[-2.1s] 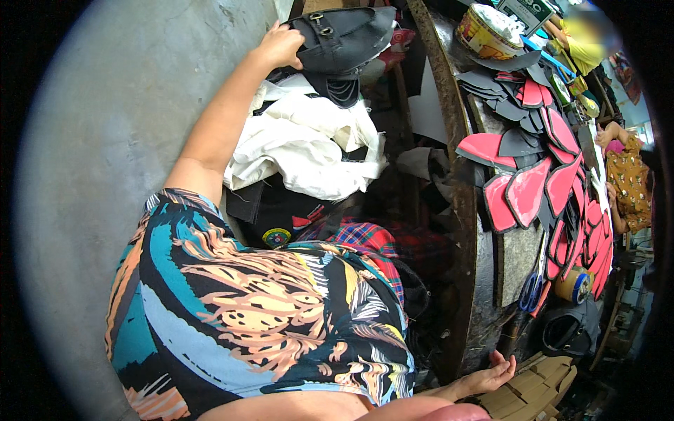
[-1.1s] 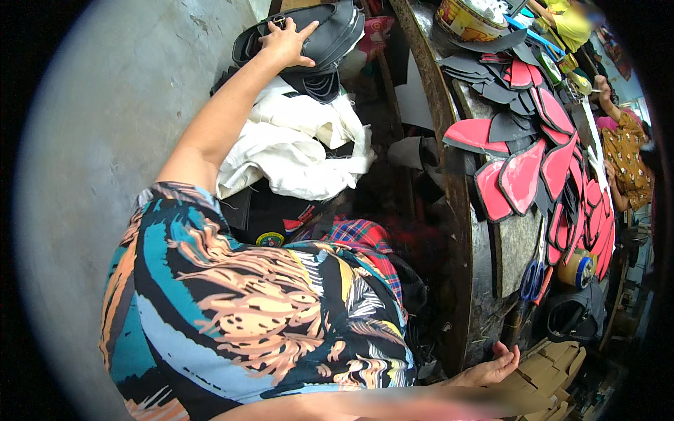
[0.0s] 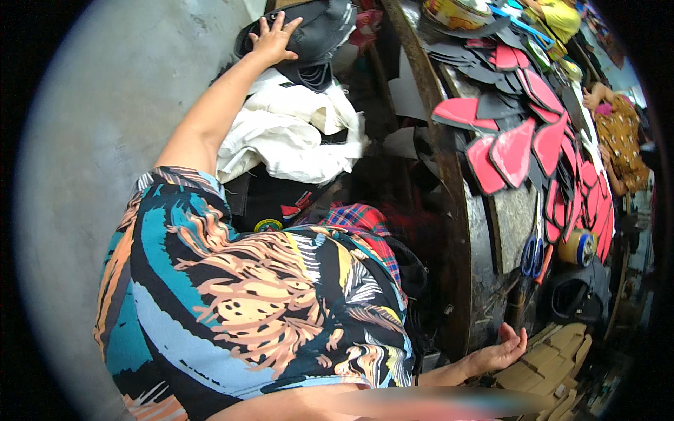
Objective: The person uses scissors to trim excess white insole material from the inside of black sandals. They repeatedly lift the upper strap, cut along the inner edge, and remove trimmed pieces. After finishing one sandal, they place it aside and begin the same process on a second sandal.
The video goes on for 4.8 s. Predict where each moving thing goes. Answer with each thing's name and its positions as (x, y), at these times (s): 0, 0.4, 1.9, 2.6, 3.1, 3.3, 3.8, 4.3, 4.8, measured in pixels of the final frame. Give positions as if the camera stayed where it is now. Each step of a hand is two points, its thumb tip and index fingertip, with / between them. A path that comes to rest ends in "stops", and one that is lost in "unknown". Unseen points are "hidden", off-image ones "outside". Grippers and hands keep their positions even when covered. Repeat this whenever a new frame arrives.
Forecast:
stack of black loafer uppers: (590, 286) (590, 286) (596, 282) (597, 283) (602, 318) (602, 351) (562, 285) (551, 295) (555, 292)
left hand: (290, 56)/(300, 19) (295, 49)/(300, 9) (486, 290)/(519, 272) (483, 290)/(519, 273) (486, 289)/(521, 272) (487, 287)/(527, 272) (456, 358)/(498, 371) (448, 344)/(462, 368) (465, 358)/(474, 366)
right hand: (519, 340)/(524, 329) (517, 346)/(523, 338) (565, 277)/(578, 289) (564, 280)/(585, 285) (596, 336)/(603, 332) (581, 378)/(592, 375) (471, 334)/(498, 328) (579, 327)/(580, 318) (581, 287)/(584, 291)

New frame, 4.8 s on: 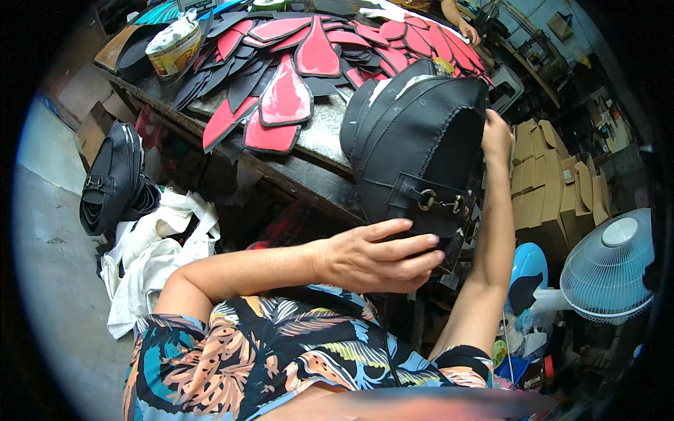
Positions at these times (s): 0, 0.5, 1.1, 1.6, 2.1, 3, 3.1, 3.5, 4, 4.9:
stack of black loafer uppers: (416, 147) (392, 113) (406, 142) (408, 134) (396, 137) (370, 125) (373, 127) (381, 126) (387, 119) (102, 179)
stack of black loafer uppers: hidden (472, 198) (429, 155) (431, 147) (400, 139) (370, 120) (374, 122) (383, 122) (387, 117) (109, 162)
wooden-handled hammer: (431, 193) (431, 193) (431, 193) (431, 193) (431, 193) (431, 193) (431, 193) (431, 193) (431, 193) (433, 173)
left hand: (414, 273)/(428, 272) (409, 185)/(435, 154) (399, 303)/(411, 295) (384, 260)/(409, 238) (355, 232)/(379, 205) (325, 234)/(324, 185) (326, 234)/(327, 188) (354, 239)/(351, 176) (364, 223)/(360, 173) (161, 155)/(146, 134)
right hand: (476, 112)/(485, 111) (456, 286)/(494, 266) (389, 259)/(398, 234) (465, 194)/(477, 170) (446, 170)/(438, 156) (442, 153)/(428, 139) (449, 126)/(446, 116) (461, 151)/(469, 138) (418, 191)/(420, 172) (437, 184)/(440, 161)

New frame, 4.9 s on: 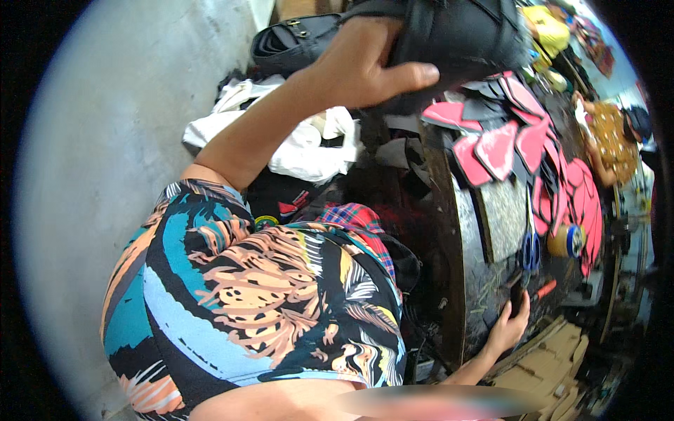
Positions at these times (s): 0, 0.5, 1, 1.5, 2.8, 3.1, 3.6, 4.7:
stack of black loafer uppers: (453, 42) (292, 6) (263, 27) (257, 26) (246, 21) stops
stack of black loafer uppers: (453, 38) (292, 6) (263, 25) (257, 21) (244, 17) stops
wooden-handled hammer: (517, 295) (520, 300) (519, 305) (517, 301) (562, 298) (558, 304) stops
blue-handled scissors: (530, 234) (530, 234) (530, 234) (530, 234) (539, 232) (547, 246) (536, 220) (537, 223)
left hand: (435, 79)/(426, 47) outside (290, 36)/(269, 31) (276, 27)/(253, 21) (536, 277)/(531, 259) (552, 267)/(549, 258) (530, 283)/(524, 263) (530, 278)/(535, 270)
right hand: (510, 304)/(528, 292) (517, 311)/(531, 302) (515, 311)/(530, 302) (505, 311)/(524, 303) (554, 297)/(569, 295) (510, 259)/(533, 250) (450, 356)/(478, 342) (559, 227)/(566, 210)

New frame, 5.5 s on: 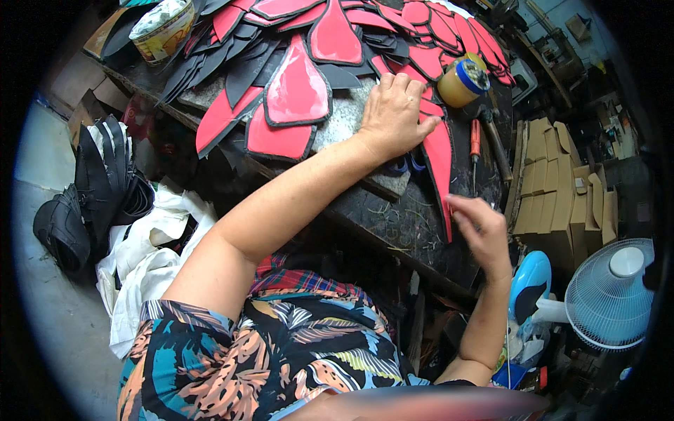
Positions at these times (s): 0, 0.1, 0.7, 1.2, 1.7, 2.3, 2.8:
orange-handled screwdriver: (475, 147) (475, 147) (475, 147) (475, 147) (479, 144) (424, 101) (466, 107)
pink and black teardrop piece: (438, 158) (438, 158) (457, 137) (416, 174) (401, 190) (387, 172) (373, 187)
left hand: (439, 117)/(421, 88) (433, 135)/(416, 91) (437, 102)/(425, 74) (412, 141)/(419, 116) (388, 158)/(397, 140) (416, 240)/(433, 231) (391, 183)/(416, 168)
right hand: (460, 214)/(454, 193) (477, 195)/(474, 181) (475, 180)/(481, 164) (451, 198)/(439, 187) (475, 161)/(484, 160) (426, 129)/(415, 127) (460, 130)/(451, 125)

